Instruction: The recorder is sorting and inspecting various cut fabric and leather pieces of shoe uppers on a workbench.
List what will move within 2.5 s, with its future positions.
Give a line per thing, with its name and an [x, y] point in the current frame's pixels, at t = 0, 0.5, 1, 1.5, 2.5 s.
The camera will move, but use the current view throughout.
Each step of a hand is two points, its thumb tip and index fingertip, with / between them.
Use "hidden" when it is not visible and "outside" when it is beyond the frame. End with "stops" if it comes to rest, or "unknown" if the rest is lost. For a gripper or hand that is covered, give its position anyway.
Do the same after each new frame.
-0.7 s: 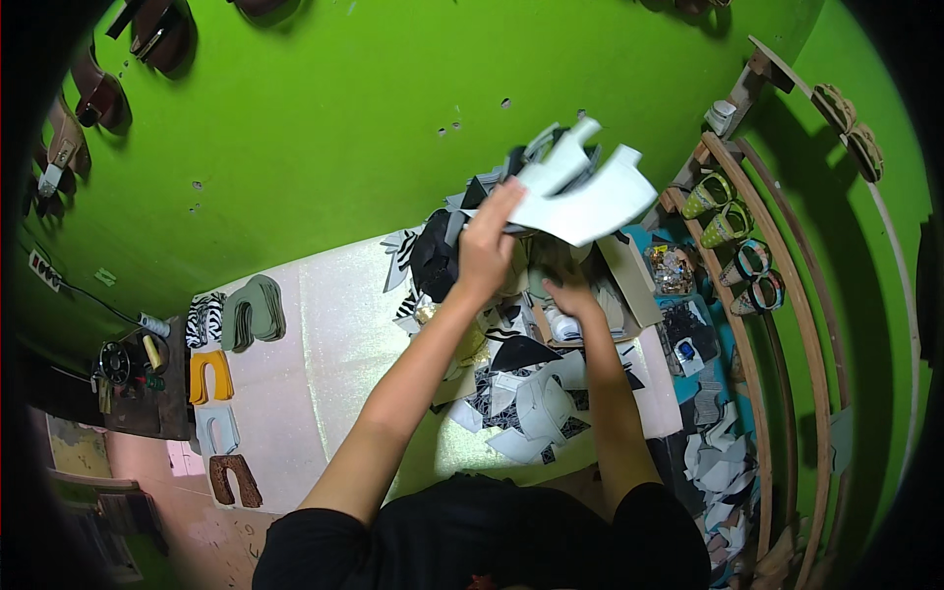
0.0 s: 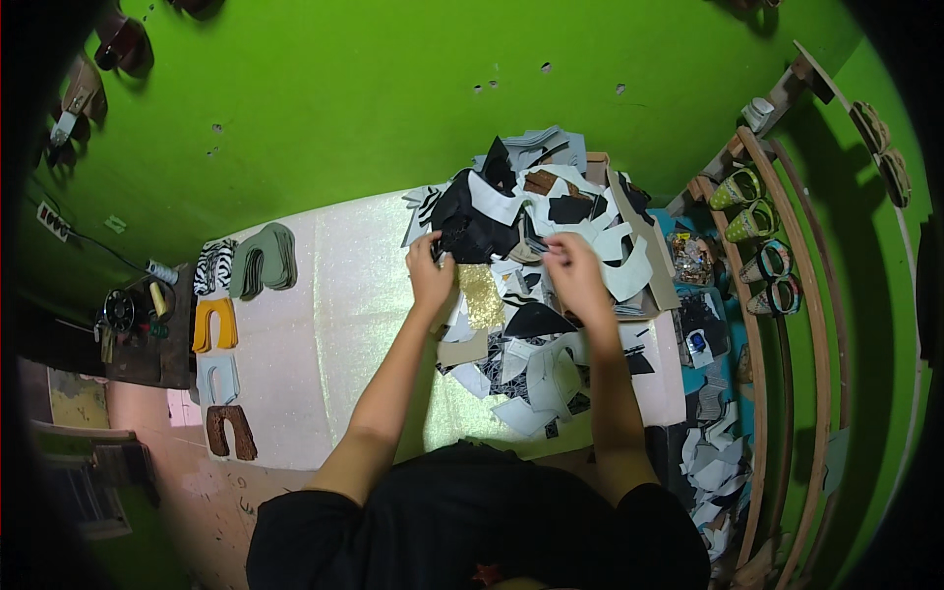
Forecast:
gold glitter upper piece: [478, 295] [478, 295] [473, 304] [406, 343] [406, 343]
olive green upper piece: hidden hidden hidden [429, 346] [270, 272]
small folded white piece: hidden [448, 301] [427, 308] [427, 308] hidden
left hand: [447, 254]/[441, 236] [439, 325]/[431, 310] [456, 352]/[455, 342] [419, 355]/[420, 346] [251, 298]/[251, 288]
right hand: [548, 256]/[550, 243] [489, 245]/[481, 235] [513, 287]/[517, 275] [445, 357]/[439, 322] [302, 274]/[300, 260]

